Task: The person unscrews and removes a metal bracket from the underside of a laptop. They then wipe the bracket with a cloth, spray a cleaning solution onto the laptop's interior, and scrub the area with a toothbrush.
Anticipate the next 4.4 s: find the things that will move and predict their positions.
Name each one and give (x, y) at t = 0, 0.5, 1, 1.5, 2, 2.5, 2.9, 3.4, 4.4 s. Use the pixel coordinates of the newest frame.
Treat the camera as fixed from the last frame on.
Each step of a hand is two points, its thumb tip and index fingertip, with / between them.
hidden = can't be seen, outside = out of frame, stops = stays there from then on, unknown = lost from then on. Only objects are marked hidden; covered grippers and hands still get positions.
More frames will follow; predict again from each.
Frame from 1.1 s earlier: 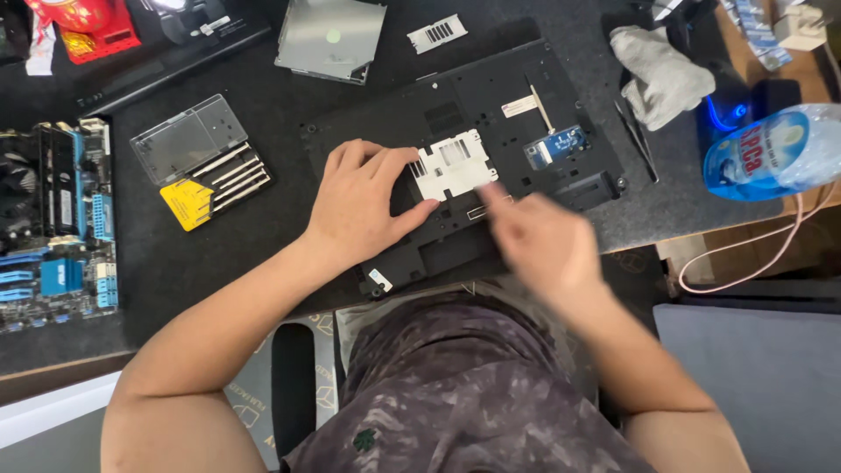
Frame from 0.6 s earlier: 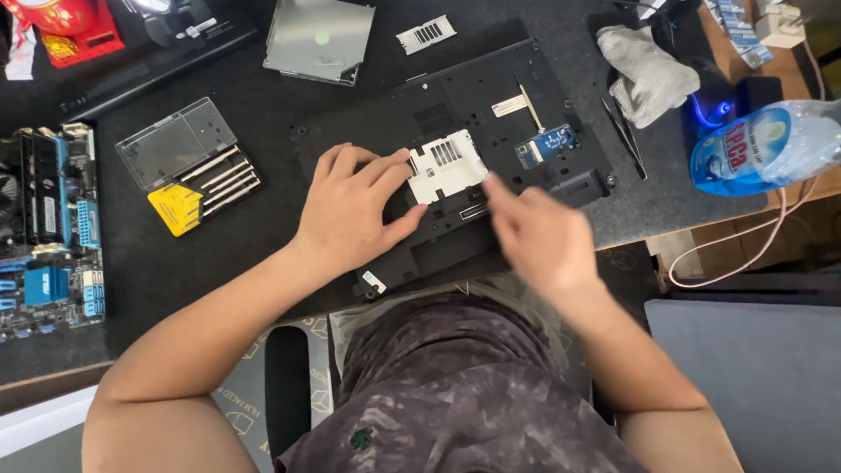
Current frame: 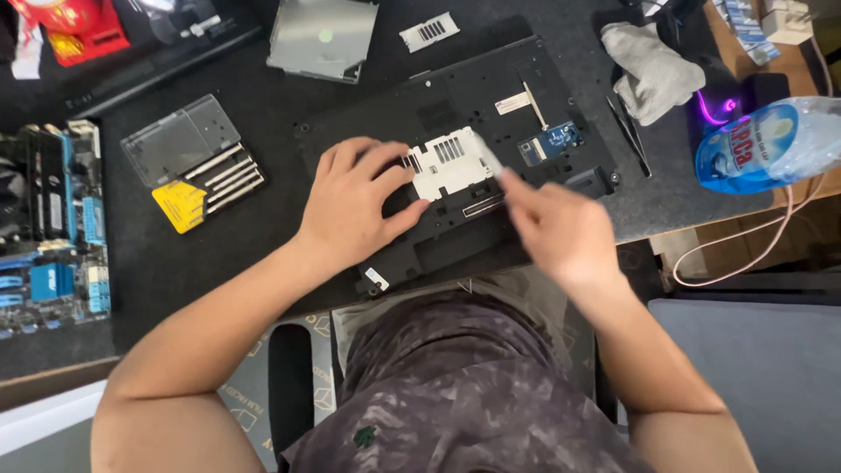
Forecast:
white toothbrush: (494, 164) (466, 181) (456, 208) (461, 183) (432, 200) (441, 209) (439, 196) (473, 177) (420, 182)
left hand: (418, 200)/(408, 175) (420, 199)/(405, 176) (420, 199)/(402, 181) (408, 198)/(399, 175) (409, 203)/(386, 158) (411, 204)/(384, 154) (411, 203)/(386, 154) (410, 203)/(388, 162) (409, 202)/(387, 165)
right hand: (511, 204)/(497, 182) (484, 213)/(466, 189) (490, 248)/(472, 221) (483, 227)/(467, 203) (465, 240)/(445, 218) (472, 246)/(453, 225) (471, 231)/(450, 207) (491, 210)/(478, 189) (451, 217)/(433, 194)

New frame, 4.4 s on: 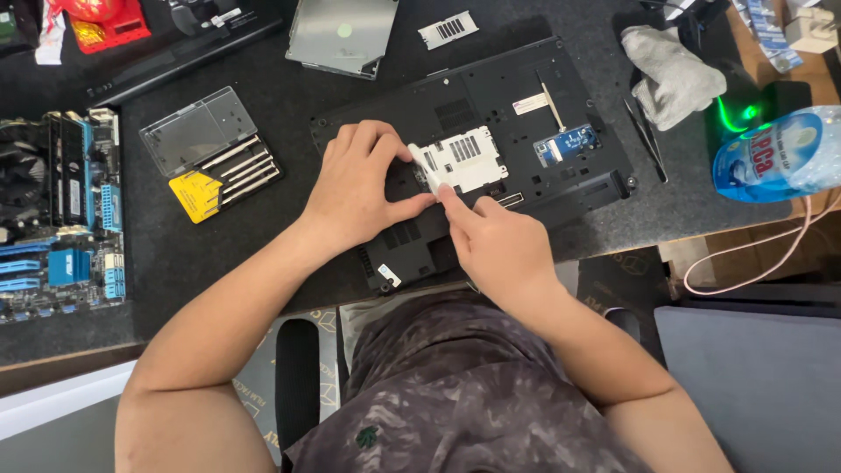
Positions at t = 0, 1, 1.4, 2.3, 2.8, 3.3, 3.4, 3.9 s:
white toothbrush: (435, 181) (502, 149) (512, 162) (516, 173) (461, 206) (478, 190) (506, 168) (503, 182)
right hand: (465, 218)/(448, 194) (522, 192)/(511, 169) (529, 201)/(521, 177) (530, 219)/(521, 191) (492, 250)/(475, 218) (505, 229)/(487, 201) (521, 215)/(508, 191) (525, 217)/(510, 193)

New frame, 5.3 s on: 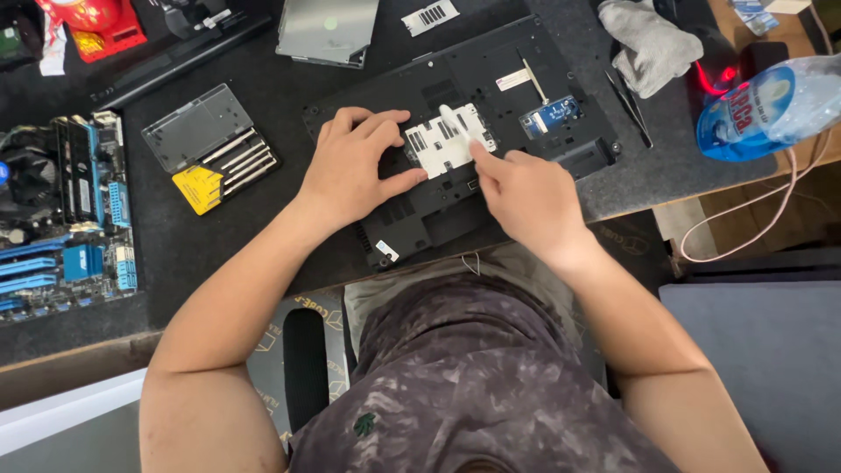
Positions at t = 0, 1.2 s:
white toothbrush: (468, 138) (448, 164)
right hand: (488, 175)/(474, 157) (465, 205)/(453, 177)

